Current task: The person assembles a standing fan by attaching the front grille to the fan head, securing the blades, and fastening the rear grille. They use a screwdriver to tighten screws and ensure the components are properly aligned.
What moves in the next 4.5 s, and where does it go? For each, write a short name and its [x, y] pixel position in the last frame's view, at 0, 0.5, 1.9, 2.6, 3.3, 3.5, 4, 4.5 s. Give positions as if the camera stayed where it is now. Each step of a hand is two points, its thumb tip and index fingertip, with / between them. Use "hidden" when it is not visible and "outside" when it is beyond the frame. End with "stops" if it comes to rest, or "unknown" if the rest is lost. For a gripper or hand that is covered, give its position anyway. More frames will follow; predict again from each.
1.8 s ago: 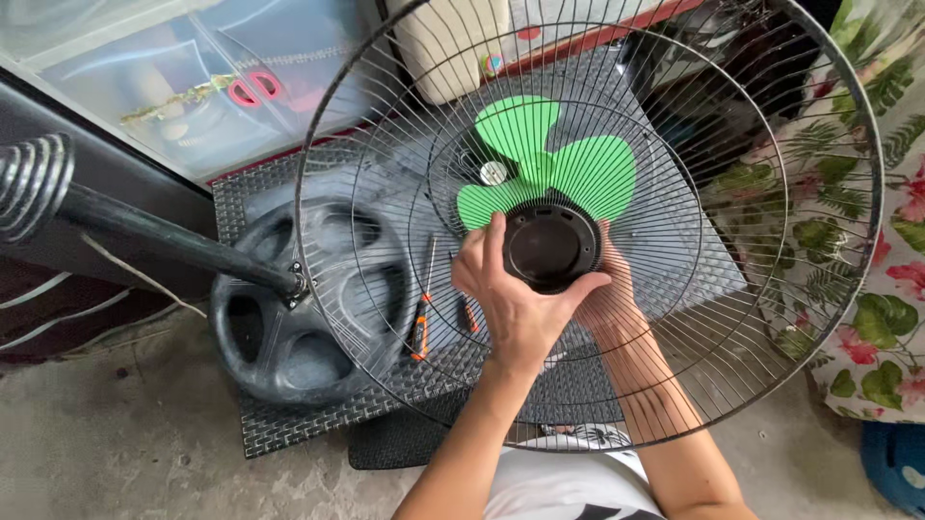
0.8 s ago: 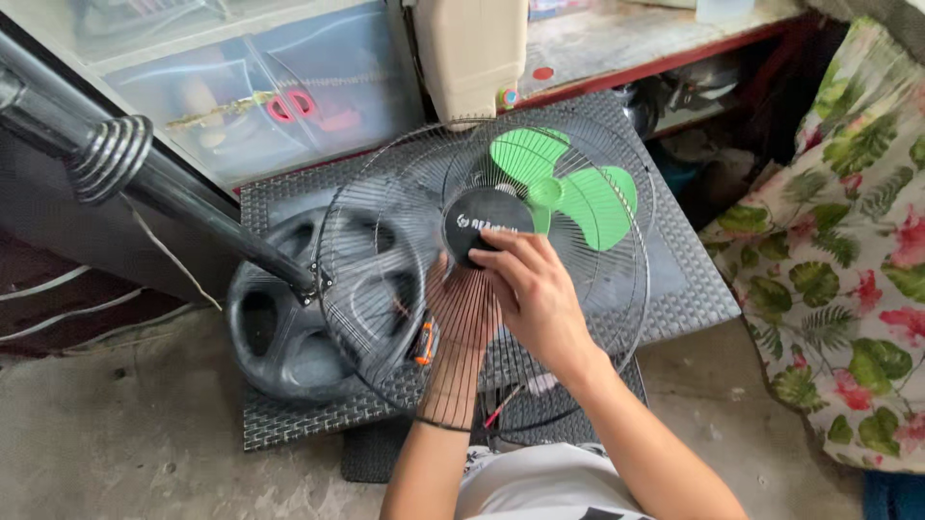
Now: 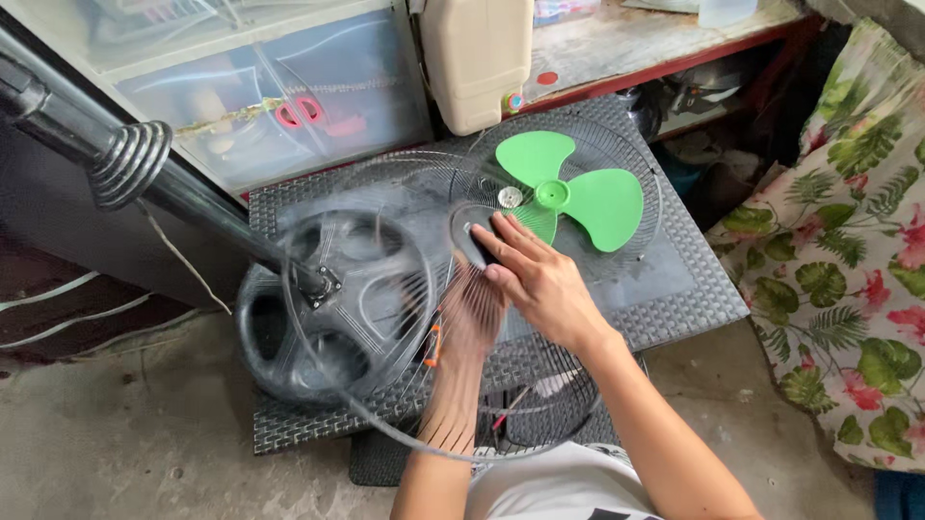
front wire fan grille with black logo hub: [474, 243] [540, 225] [525, 234] [501, 248] [564, 226] [568, 223] [575, 177] [579, 170]
left hand: [455, 255]/[488, 229] [578, 258]/[490, 190] [562, 267]/[489, 200] [505, 272]/[455, 233] [492, 314]/[471, 310] [477, 294]/[466, 295] [480, 253]/[476, 238] [546, 310]/[575, 302]
right hand: [487, 273]/[480, 225] [623, 214]/[551, 201] [578, 232]/[522, 224] [551, 253]/[506, 243] [600, 255]/[575, 236] [600, 247]/[577, 236] [611, 181]/[582, 167] [569, 194]/[594, 152]

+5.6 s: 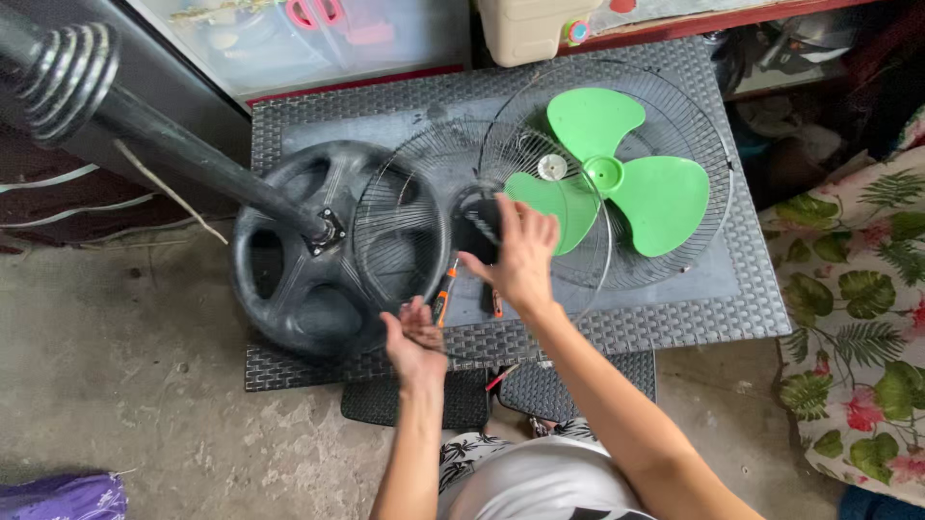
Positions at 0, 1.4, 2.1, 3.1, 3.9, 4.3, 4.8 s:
front wire fan grille with black logo hub: [483, 224] [451, 158] [446, 147] [588, 142] hidden hidden hidden
rear wire fan grille with handle: [604, 176] [686, 172] [752, 146] [609, 161] [611, 171] stops
green three-blade fan propeller: [603, 173] [682, 152] [737, 136] [602, 155] [607, 167] stops
white round blade cap: [551, 168] [634, 161] [658, 144] [534, 170] hidden hidden hidden
left hand: [382, 315]/[410, 307] [372, 281]/[394, 255] [367, 276]/[387, 248] [507, 254]/[526, 242] [362, 464]/[376, 433] [325, 518]/[341, 484] [309, 516]/[326, 492]
right hand: [464, 258]/[505, 195] [732, 200]/[721, 206] [768, 254]/[758, 251] [674, 260]/[631, 255] [603, 411]/[597, 399] [602, 485]/[596, 476] [592, 485]/[583, 479]

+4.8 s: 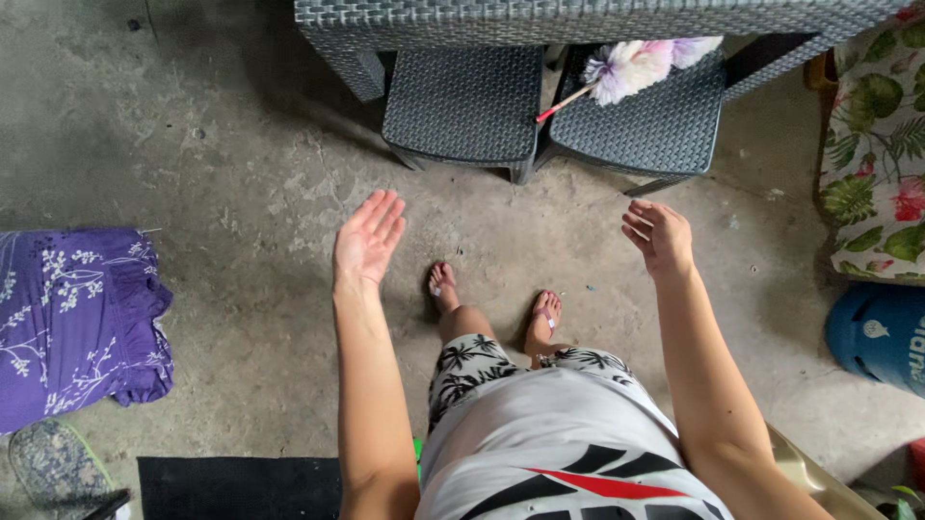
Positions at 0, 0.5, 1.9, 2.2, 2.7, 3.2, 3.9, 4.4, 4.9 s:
left hand: [367, 202]/[381, 192] [350, 141]/[369, 139] [423, 25]/outside [438, 5]/outside outside outside outside outside outside
right hand: [650, 205]/[641, 203] [530, 181]/[524, 178] [502, 22]/[524, 12] outside outside/[467, 7] [614, 22]/[602, 33] outside outside outside

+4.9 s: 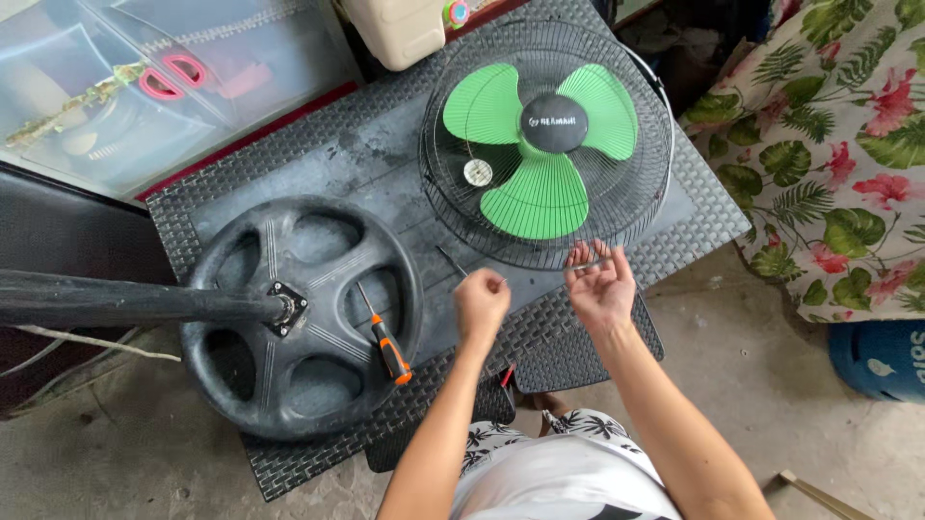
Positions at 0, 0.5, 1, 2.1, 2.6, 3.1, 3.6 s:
front wire fan grille with black logo hub: [552, 127] [546, 137] [454, 172] [431, 241] [419, 218] [422, 229] [420, 251]
left hand: [500, 283]/[499, 283] [418, 262]/[428, 272] [407, 187]/[447, 218] [386, 286]/[429, 290] [362, 271]/[421, 243] [368, 287]/[421, 257] [394, 310]/[430, 280]
right hand: [616, 247]/[598, 248] [619, 257]/[619, 236] [589, 295]/[567, 267] [586, 265]/[574, 264] [539, 257]/[526, 230] [514, 261]/[502, 249] [517, 215]/[488, 196]

